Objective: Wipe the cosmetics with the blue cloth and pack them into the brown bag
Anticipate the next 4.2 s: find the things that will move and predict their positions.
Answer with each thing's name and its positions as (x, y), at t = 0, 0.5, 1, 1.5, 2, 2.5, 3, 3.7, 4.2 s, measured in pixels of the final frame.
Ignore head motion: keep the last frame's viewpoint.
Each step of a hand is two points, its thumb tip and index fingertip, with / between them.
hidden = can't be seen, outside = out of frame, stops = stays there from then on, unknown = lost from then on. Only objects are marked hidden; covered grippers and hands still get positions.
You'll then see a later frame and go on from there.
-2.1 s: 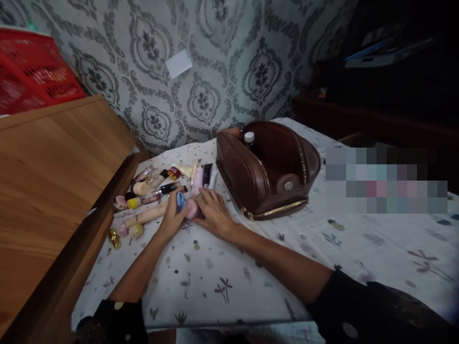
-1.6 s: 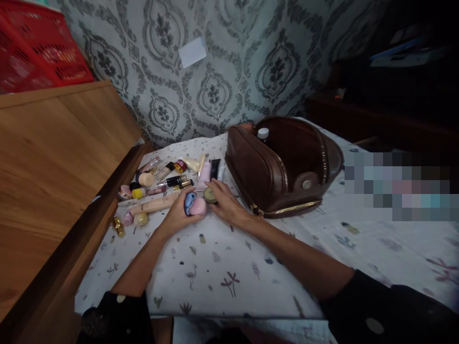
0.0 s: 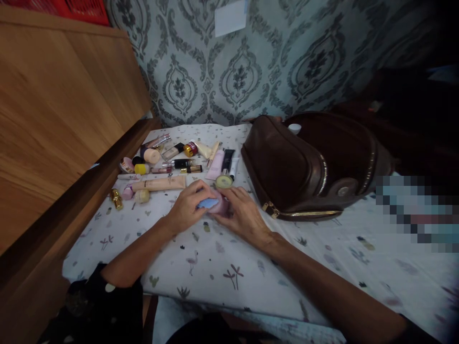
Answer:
blue cloth: (207, 203) (209, 198) (205, 198) (200, 191) (202, 191) (213, 200) (214, 193) (201, 198) (264, 185)
round pink jar: (218, 202) (219, 206) (219, 200) (218, 196) (215, 193) (222, 191) (230, 183) (224, 199) (331, 145)
left hand: (213, 200)/(217, 201) (214, 194)/(217, 193) (212, 195)/(211, 194) (206, 187)/(206, 182) (215, 198)/(213, 179) (212, 200)/(221, 193) (210, 201)/(219, 196) (209, 184)/(206, 179) (282, 156)/(277, 152)
right hand: (212, 212)/(214, 194) (208, 213)/(211, 199) (212, 210)/(217, 193) (215, 199)/(218, 189) (218, 198)/(215, 188) (216, 202)/(219, 186) (240, 175)/(225, 184) (221, 209)/(217, 178) (325, 161)/(324, 117)

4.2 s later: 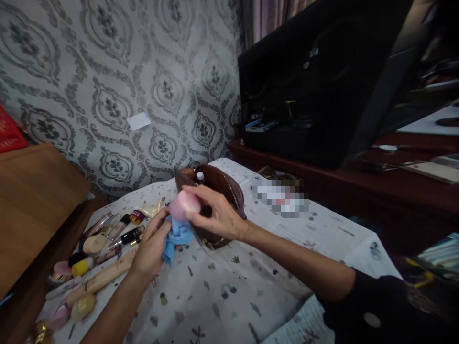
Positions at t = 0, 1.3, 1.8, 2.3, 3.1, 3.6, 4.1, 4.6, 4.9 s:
blue cloth: (176, 237) (189, 214) (190, 215) (190, 215) (191, 211) (182, 224) (122, 227) hidden hidden
round pink jar: (185, 205) hidden hidden (202, 195) (206, 195) stops
left hand: (175, 215)/(179, 208) (189, 220)/(203, 203) (190, 221)/(203, 203) (190, 222)/(203, 203) (189, 220)/(204, 202) (175, 230)/(185, 216) (114, 229)/(120, 220) (122, 239)/(130, 232) (122, 234)/(129, 231)

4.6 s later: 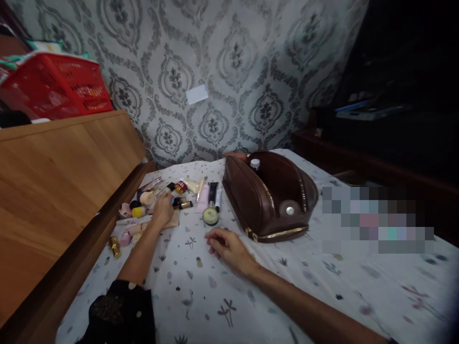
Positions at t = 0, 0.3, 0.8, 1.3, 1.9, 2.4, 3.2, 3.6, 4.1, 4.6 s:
blue cloth: hidden hidden hidden hidden (166, 193) (176, 199) (200, 214) (216, 225) (188, 219) (191, 225)
black tube with silver cap: (176, 202) (176, 202) (176, 202) (176, 202) (176, 202) (174, 203) (212, 217) (217, 239) (198, 233) (206, 224)
left hand: (168, 202)/(174, 198) (169, 198)/(174, 197) (176, 195)/(176, 197) (176, 196)/(178, 197) (165, 186)/(161, 184) (172, 207)/(177, 201) unknown
right hand: (209, 242)/(205, 241) (210, 242)/(206, 242) (210, 244)/(205, 242) (221, 232)/(211, 231) (218, 225)/(211, 227) (220, 236)/(216, 236) (214, 237)/(212, 230) (214, 243)/(215, 242) (209, 251)/(204, 232) (217, 234)/(217, 221)

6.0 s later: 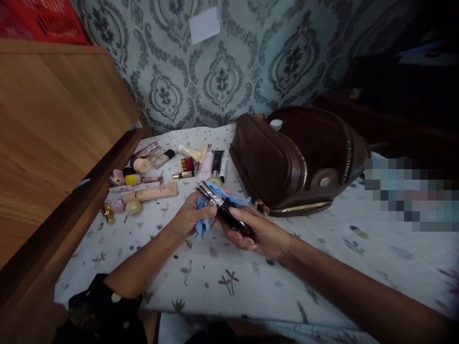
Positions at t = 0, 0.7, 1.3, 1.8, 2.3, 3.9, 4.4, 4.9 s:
blue cloth: (208, 212) (204, 207) (207, 212) (261, 194) (283, 116) hidden hidden hidden
black tube with silver cap: (224, 210) (220, 205) (213, 196) (292, 186) (331, 105) (282, 133) (283, 131) (291, 124)
left hand: (218, 207)/(224, 196) (218, 201)/(218, 192) (225, 206)/(221, 196) (307, 217)/(288, 180) (284, 118)/(280, 112) unknown
right hand: (228, 208)/(222, 226) (225, 208)/(223, 214) (227, 207)/(228, 223) (334, 173)/(312, 166) (339, 100)/(340, 95) (283, 130)/(282, 121) (287, 129)/(281, 115) (304, 113)/(293, 114)

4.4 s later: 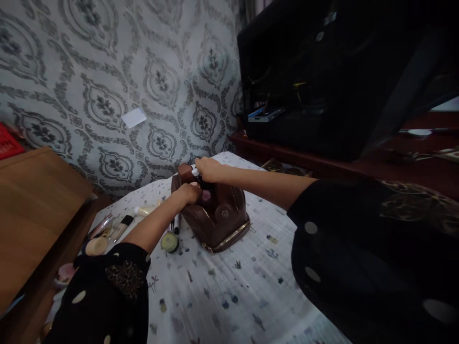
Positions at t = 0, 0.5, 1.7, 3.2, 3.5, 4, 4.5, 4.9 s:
blue cloth: hidden hidden (197, 189) (191, 167) (175, 180) (182, 176) (190, 180) (195, 183)

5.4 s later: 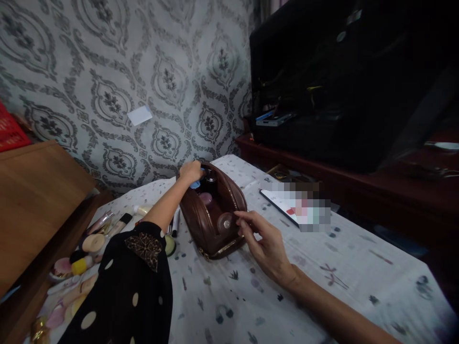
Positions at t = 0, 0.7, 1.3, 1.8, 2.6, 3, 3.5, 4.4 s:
blue cloth: (195, 183) (194, 183) (194, 183) (187, 178) (188, 178) (198, 171) (198, 172) (197, 176)
dark bottle with white cap: hidden hidden hidden (196, 171) (198, 179) (201, 179) stops
left hand: (205, 173)/(199, 169) (203, 176)/(199, 172) (201, 174)/(199, 171) (194, 168)/(194, 166) (196, 169)/(197, 164) (194, 171)/(202, 165) (200, 171)/(202, 167) (199, 173)/(200, 170)

